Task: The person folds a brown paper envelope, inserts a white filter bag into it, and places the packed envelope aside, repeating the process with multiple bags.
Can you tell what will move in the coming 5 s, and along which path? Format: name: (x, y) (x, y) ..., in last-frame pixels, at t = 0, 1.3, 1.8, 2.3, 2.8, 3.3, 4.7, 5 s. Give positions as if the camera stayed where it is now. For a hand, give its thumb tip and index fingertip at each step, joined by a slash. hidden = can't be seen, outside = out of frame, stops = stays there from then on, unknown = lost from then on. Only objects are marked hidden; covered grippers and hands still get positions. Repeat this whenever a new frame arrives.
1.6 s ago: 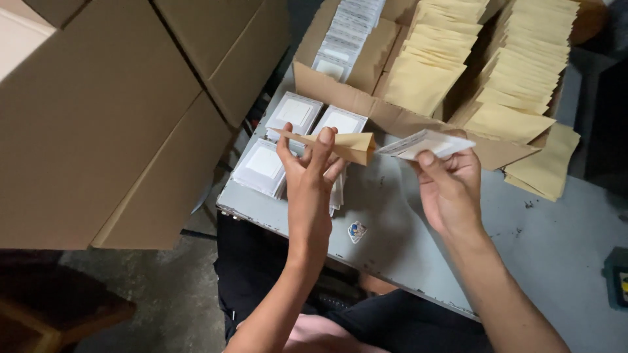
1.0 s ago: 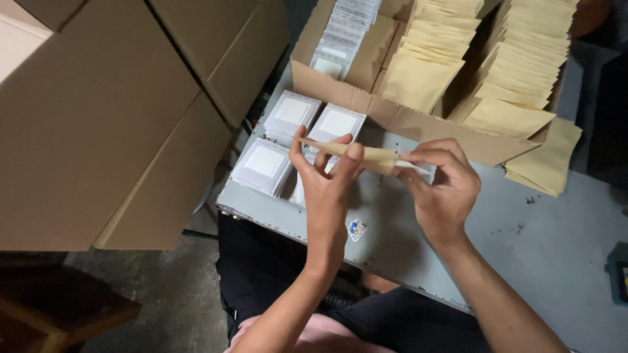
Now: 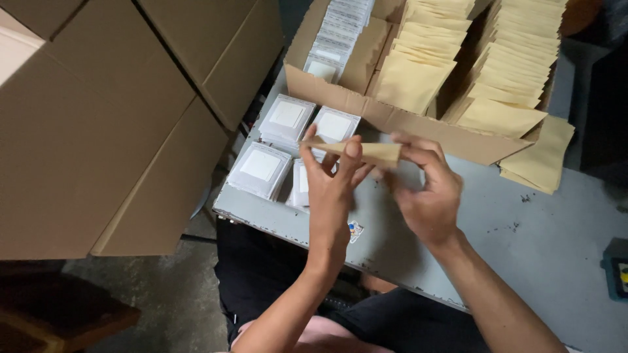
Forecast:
brown paper envelope: (355, 151) (384, 147) (401, 161) (408, 154) (388, 188) (415, 132) (408, 87) (408, 87)
left hand: (361, 137)/(313, 124) (347, 154)/(341, 150) (348, 149)/(385, 150) (385, 170)/(368, 140) (385, 170)/(377, 173) (392, 124)/(405, 115) (371, 83)/(378, 74) (400, 137)/(405, 115)
right hand: (376, 167)/(393, 147) (392, 167)/(408, 136) (431, 154)/(440, 143) (490, 137)/(431, 136) (383, 175)/(392, 176) (433, 127)/(446, 126) (462, 87)/(465, 70) (622, 97)/(621, 84)

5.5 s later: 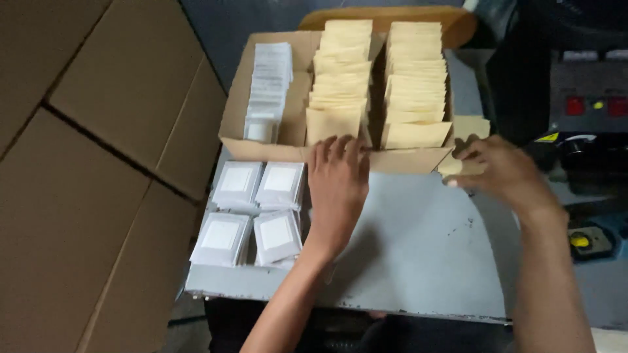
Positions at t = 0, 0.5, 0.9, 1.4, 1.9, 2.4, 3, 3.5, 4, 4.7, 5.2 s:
brown paper envelope: (469, 135) (467, 144) (472, 144) (515, 90) (389, 160) (419, 164) (396, 157) (390, 157) stops
left hand: (362, 153)/(361, 148) (372, 166)/(363, 147) (375, 171)/(365, 146) (374, 173)/(364, 149) (379, 167)/(365, 149) (345, 153)/(353, 130) (365, 162)/(362, 152) (361, 158)/(364, 151) (357, 157)/(361, 152) (352, 159)/(355, 156) (349, 156)/(356, 155)
right hand: (450, 186)/(457, 163) (476, 160)/(463, 153) (464, 174)/(468, 166) (529, 111)/(551, 109) (415, 167)/(424, 131) (454, 171)/(453, 170) (428, 161)/(437, 135) (423, 160)/(431, 132) (423, 158)/(440, 145) (420, 161)/(427, 147) (422, 161)/(422, 162)

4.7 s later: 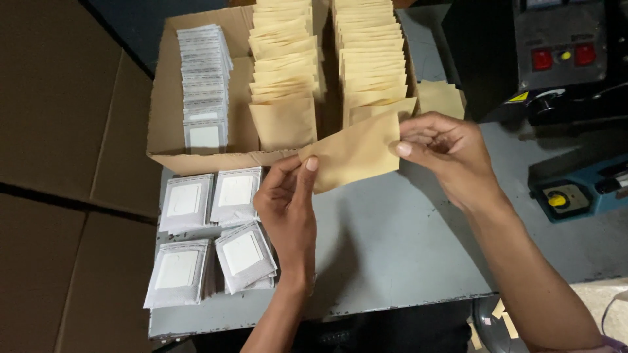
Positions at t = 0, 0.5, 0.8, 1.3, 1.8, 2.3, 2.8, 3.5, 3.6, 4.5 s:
brown paper envelope: (351, 153) (351, 157) (361, 157) (366, 152) (362, 157) (376, 135) (379, 139) (372, 150) (373, 133) (172, 283)
left hand: (310, 162)/(313, 158) (305, 161)/(313, 158) (314, 171)/(318, 164) (320, 170)/(323, 166) (310, 167)/(314, 161) (322, 168)/(319, 154) (330, 174)/(322, 162) (316, 176)/(306, 152) (307, 180)/(273, 143) (172, 300)/(119, 259)
right hand: (390, 150)/(395, 132) (392, 151)/(392, 152) (403, 147)/(404, 146) (419, 150)/(409, 130) (404, 148)/(407, 155) (418, 135)/(401, 109) (420, 130)/(403, 109) (411, 150)/(399, 135) (410, 161)/(400, 120) (297, 261)/(292, 262)

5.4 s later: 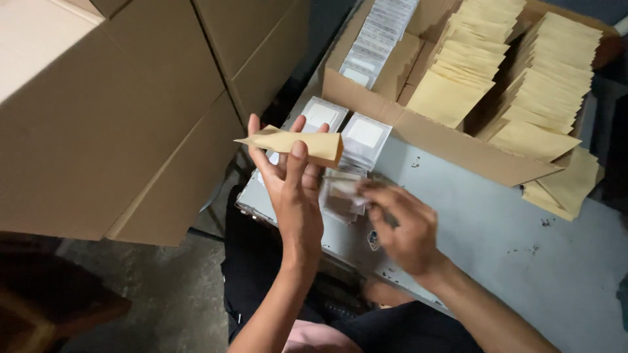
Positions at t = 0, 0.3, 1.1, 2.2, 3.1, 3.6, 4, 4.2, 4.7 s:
brown paper envelope: (294, 145) (316, 145) (375, 149) (428, 174) (420, 163) (455, 157) (499, 93) (473, 92) (451, 103)
white filter bag: (345, 187) (403, 165) (432, 173) hidden hidden hidden hidden hidden hidden
left hand: (295, 145)/(254, 117) (324, 140)/(276, 120) (386, 139)/(333, 118) (409, 153)/(412, 158) (435, 125)/(433, 139) (464, 140)/(455, 138) (507, 83)/(500, 81) (478, 66)/(480, 60) (428, 82)/(430, 85)
right hand: (372, 203)/(364, 193) (416, 178)/(440, 146) (435, 169)/(447, 169) (435, 177)/(460, 154) (425, 200)/(430, 171) (482, 160)/(494, 167) (545, 98)/(561, 86) (527, 96)/(528, 83) (504, 108)/(500, 101)

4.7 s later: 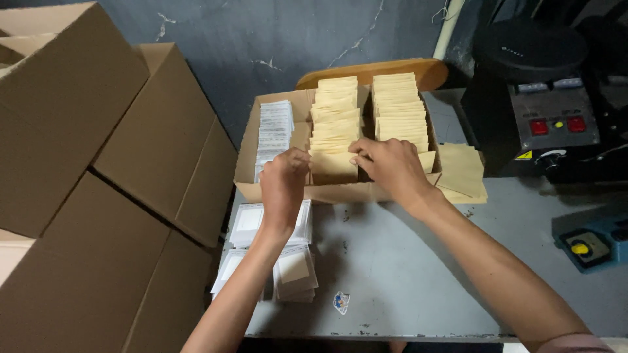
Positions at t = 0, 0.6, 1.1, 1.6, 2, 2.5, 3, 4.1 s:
brown paper envelope: (461, 171) (461, 171) (461, 171) (461, 171) (459, 167) (459, 150) (402, 184) (396, 191)
left hand: (304, 164)/(308, 164) (304, 171)/(307, 163) (363, 197)/(370, 183) (367, 187)/(374, 176) (374, 190)/(373, 174) (393, 192)/(377, 168) (383, 188)/(382, 192) (375, 187)/(374, 185)
right hand: (361, 159)/(357, 155) (361, 152)/(356, 147) (474, 140)/(472, 133) (454, 203)/(452, 168) (475, 175)/(467, 171) (495, 150)/(500, 132) (437, 185)/(439, 167) (432, 186)/(438, 161)

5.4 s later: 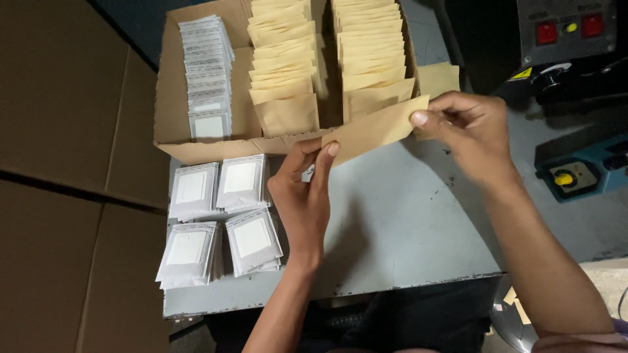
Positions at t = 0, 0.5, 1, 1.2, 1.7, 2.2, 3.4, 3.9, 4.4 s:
brown paper envelope: (374, 130) (381, 126) (377, 136) (388, 117) (377, 135) (394, 115) (132, 275) (108, 295) (128, 277)
white filter bag: (253, 239) (253, 239) (253, 239) (253, 239) (253, 239) (253, 239) (253, 239) (250, 244) (289, 177)
left hand: (332, 146)/(335, 148) (330, 146)/(334, 144) (320, 145)/(324, 141) (352, 155)/(336, 139) (324, 147)/(326, 144) (346, 154)/(330, 130) (131, 283)/(75, 263) (95, 302)/(66, 285) (108, 288)/(92, 266)
right hand: (416, 117)/(418, 117) (426, 114)/(422, 107) (424, 119)/(419, 117) (439, 103)/(431, 98) (427, 116)/(422, 115) (446, 101)/(437, 94) (244, 236)/(240, 232) (230, 282)/(221, 279) (283, 188)/(280, 160)

